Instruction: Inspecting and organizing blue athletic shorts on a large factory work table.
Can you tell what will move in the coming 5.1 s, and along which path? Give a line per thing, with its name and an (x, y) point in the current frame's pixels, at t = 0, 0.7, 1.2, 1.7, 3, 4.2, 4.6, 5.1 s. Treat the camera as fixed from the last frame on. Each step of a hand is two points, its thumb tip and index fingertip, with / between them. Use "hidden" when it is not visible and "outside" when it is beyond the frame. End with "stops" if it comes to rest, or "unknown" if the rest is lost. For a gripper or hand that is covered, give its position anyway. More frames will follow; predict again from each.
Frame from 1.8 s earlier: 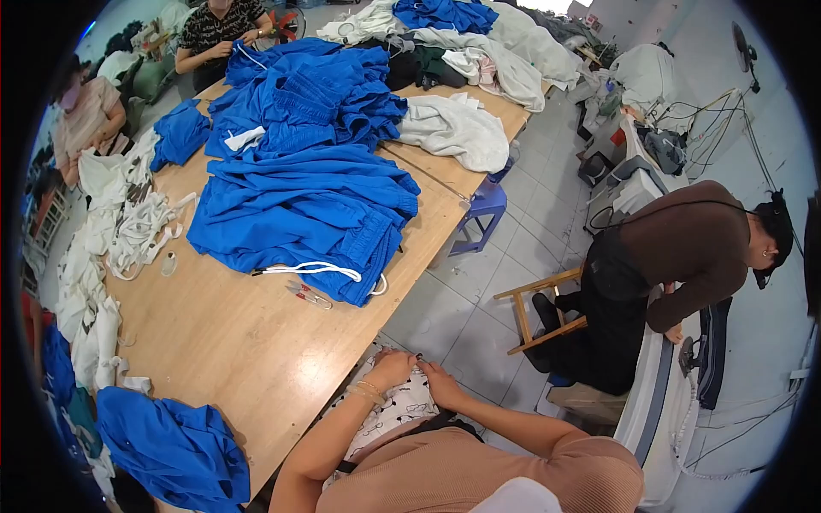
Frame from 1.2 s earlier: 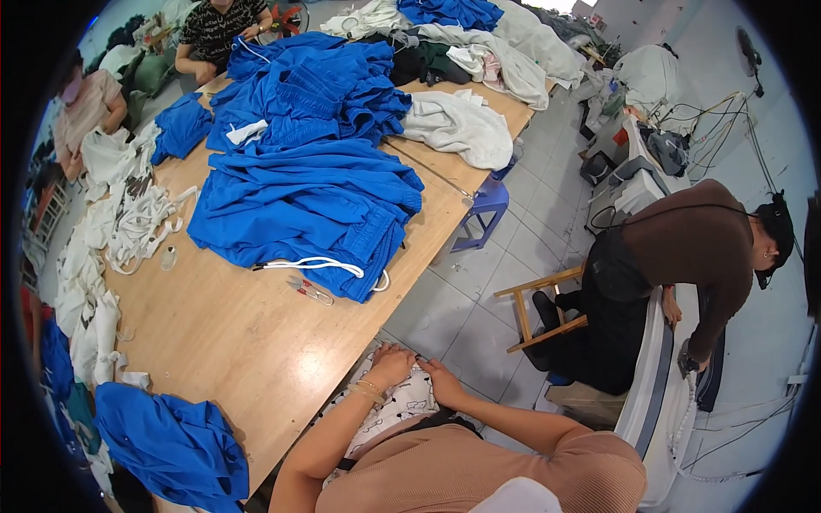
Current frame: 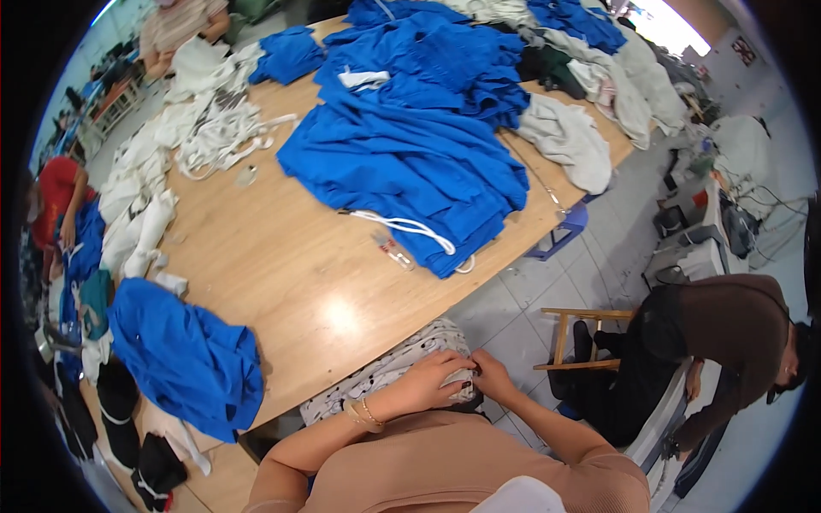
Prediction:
blue shorts with white drawstring: (408, 180) (408, 180) (408, 180) (278, 121) (302, 182) (316, 281) (311, 276) (307, 296)
left hand: (461, 386)/(471, 368) (393, 369)/(400, 348) (355, 357)/(359, 334) (298, 195)/(248, 167) (196, 232)/(186, 214) (301, 378)/(288, 363) (269, 340)/(269, 331) (234, 307)/(247, 297)
right hand: (471, 376)/(462, 365) (494, 169)/(492, 165) (484, 161)/(473, 118) (145, 90)/(133, 60) (247, 23)/(231, 28) (413, 295)/(405, 285) (372, 291)/(357, 283) (297, 312)/(273, 284)

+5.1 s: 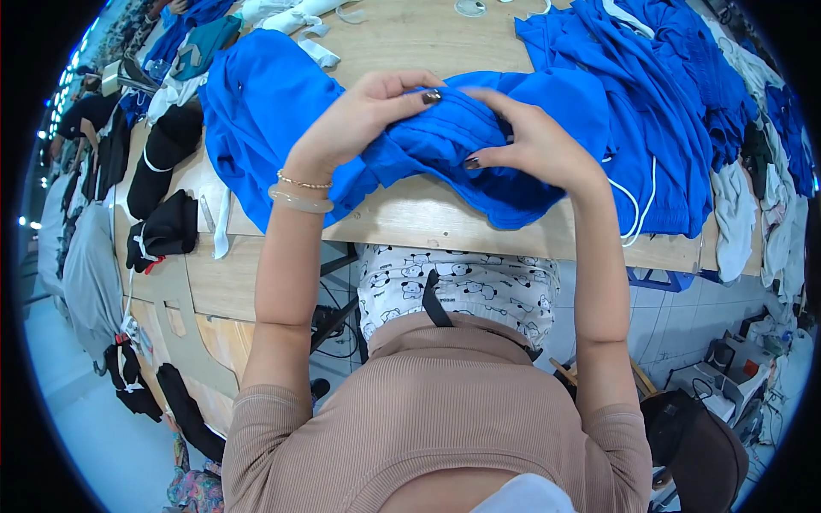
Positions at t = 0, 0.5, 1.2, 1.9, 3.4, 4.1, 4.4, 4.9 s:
blue shorts with white drawstring: (462, 147) (485, 152) (480, 162) (482, 174) (465, 160) (480, 164) (494, 167) (496, 168)
left hand: (424, 98)/(442, 100) (482, 144)/(475, 130) (435, 110)/(448, 109) (442, 101)/(456, 111) (494, 102)/(493, 102) (504, 123)/(495, 63) (520, 127)/(527, 90) (509, 124)/(524, 109)
right hand: (486, 153)/(478, 109) (502, 108)/(491, 109) (504, 133)/(484, 118) (509, 139)/(480, 130) (548, 119)/(553, 120) (569, 106)/(554, 107) (569, 105)/(544, 103) (580, 79)/(559, 86)

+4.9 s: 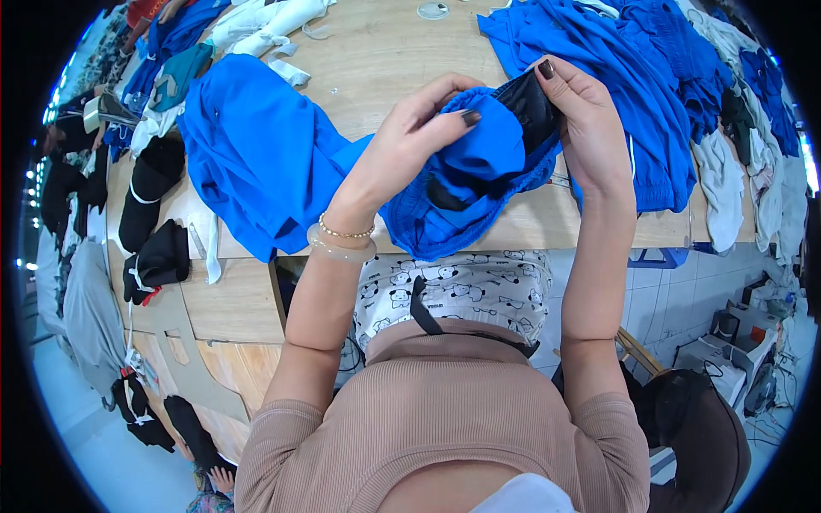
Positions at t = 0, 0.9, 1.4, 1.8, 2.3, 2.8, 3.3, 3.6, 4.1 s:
blue shorts with white drawstring: (468, 167) (465, 171) (453, 172) (448, 168) (409, 117) (298, 29) (202, 201) (263, 151) (281, 155)
left hand: (469, 122)/(484, 105) (471, 135)/(474, 129) (380, 181)/(377, 176) (404, 190)/(398, 170) (311, 115)/(299, 34) unknown
right hand: (537, 67)/(517, 78) (514, 62)/(501, 75) (531, 129)/(532, 128) (520, 142)/(527, 126) (683, 53)/(655, 23) (735, 75)/outside (293, 263)/(268, 226) (281, 176)/(288, 133) (477, 128)/(472, 111)

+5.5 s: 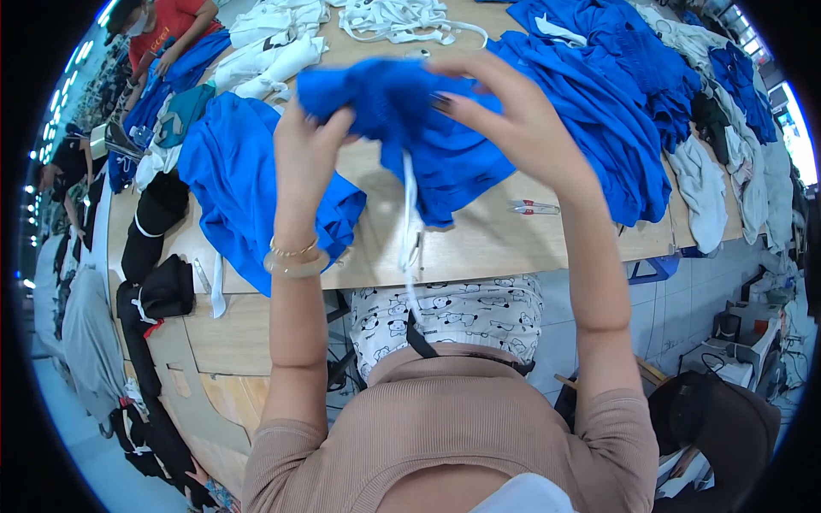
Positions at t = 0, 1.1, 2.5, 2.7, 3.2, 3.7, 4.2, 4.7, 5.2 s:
blue shorts with white drawstring: (417, 128) (423, 152) (450, 174) (448, 172) (448, 173) (463, 174) (457, 184) stops
left hand: (347, 111)/(331, 87) (312, 197)/(311, 189) (441, 173)/(452, 155) (426, 147)/(437, 139) (430, 142)/(443, 131) (472, 164)/(442, 125) (437, 177)/(454, 165) (488, 219)/(492, 200) (475, 214)/(484, 188)
right hand: (460, 112)/(449, 84) (540, 162)/(531, 155) (536, 151)/(521, 135) (537, 153)/(526, 134) (533, 150)/(536, 149) (517, 147)/(510, 149) (505, 157)/(497, 166) (516, 137)/(498, 151) (525, 130)/(509, 146)

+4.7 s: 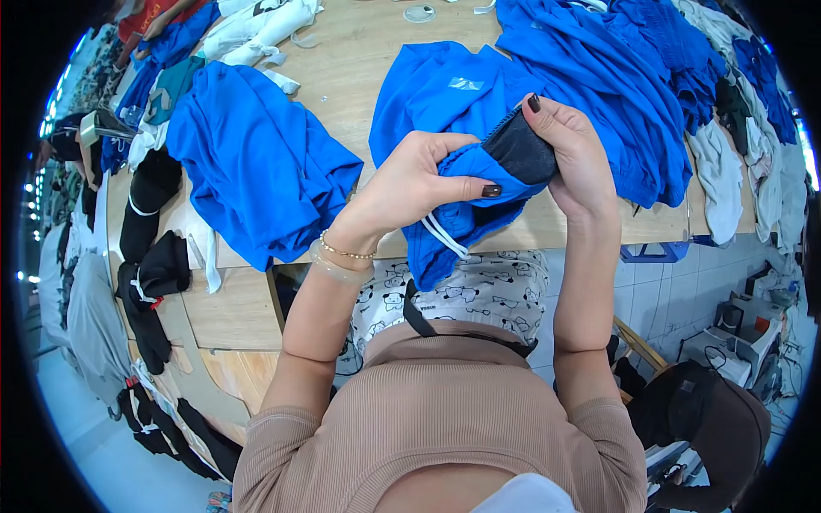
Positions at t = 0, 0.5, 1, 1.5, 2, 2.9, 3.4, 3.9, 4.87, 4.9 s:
blue shorts with white drawstring: (462, 154) (464, 155) (473, 147) (440, 139) (426, 148) (448, 162) (450, 168) (453, 169) (407, 132) (389, 121)
left hand: (493, 193)/(499, 171) (478, 186)/(489, 157) (451, 184)/(440, 161) (402, 115)/(420, 93) (357, 95)/(380, 87) (399, 124)/(414, 130) (412, 102)/(433, 107) (415, 102)/(431, 116) (319, 75)/(301, 77) (290, 68)/(271, 77)
right hand: (528, 100)/(507, 115) (540, 92)/(520, 110) (599, 87)/(575, 87) (494, 152)/(489, 112) (461, 156)/(445, 124) (477, 148)/(474, 143) (484, 139)/(483, 138) (493, 143)/(493, 140) (550, 121)/(520, 70) (566, 108)/(540, 62)

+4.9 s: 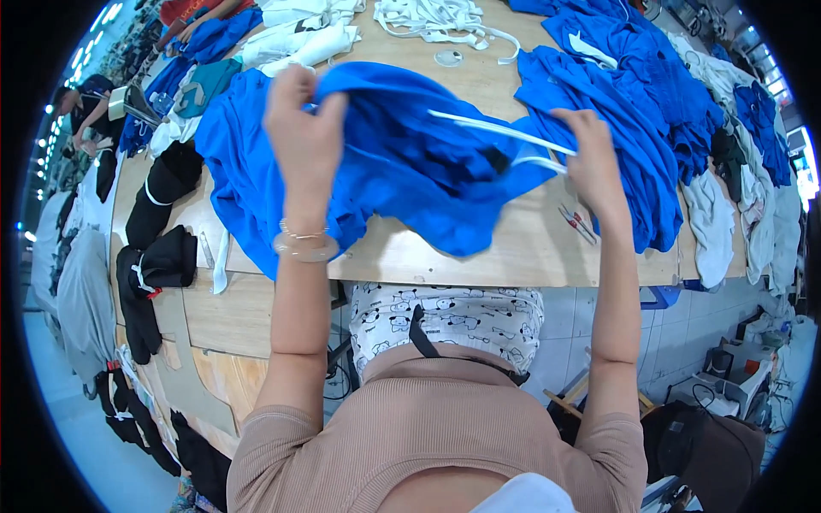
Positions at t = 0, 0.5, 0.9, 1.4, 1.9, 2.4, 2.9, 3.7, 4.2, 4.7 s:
blue shorts with white drawstring: (423, 156) (363, 145) (368, 155) (343, 159) (349, 162) (474, 272) (380, 199) (282, 170) (295, 173) (294, 172)
left hand: (345, 93)/(326, 97) (277, 65)/(277, 74) (250, 77)/(272, 61) (230, 106)/(245, 96) (241, 103)/(245, 106) (499, 207)/(561, 51) (252, 133)/(265, 100) (258, 114)/(245, 102) (265, 121)/(254, 113) (271, 121)/(259, 117)
right hand: (573, 160)/(555, 117) (555, 204)/(518, 211) (430, 205)/(420, 200) (391, 234)/(386, 220) (450, 202)/(455, 185) (632, 127)/(628, 87) (436, 289)/(421, 260) (310, 183)/(305, 149) (316, 128)/(324, 131) (315, 93)/(313, 88)

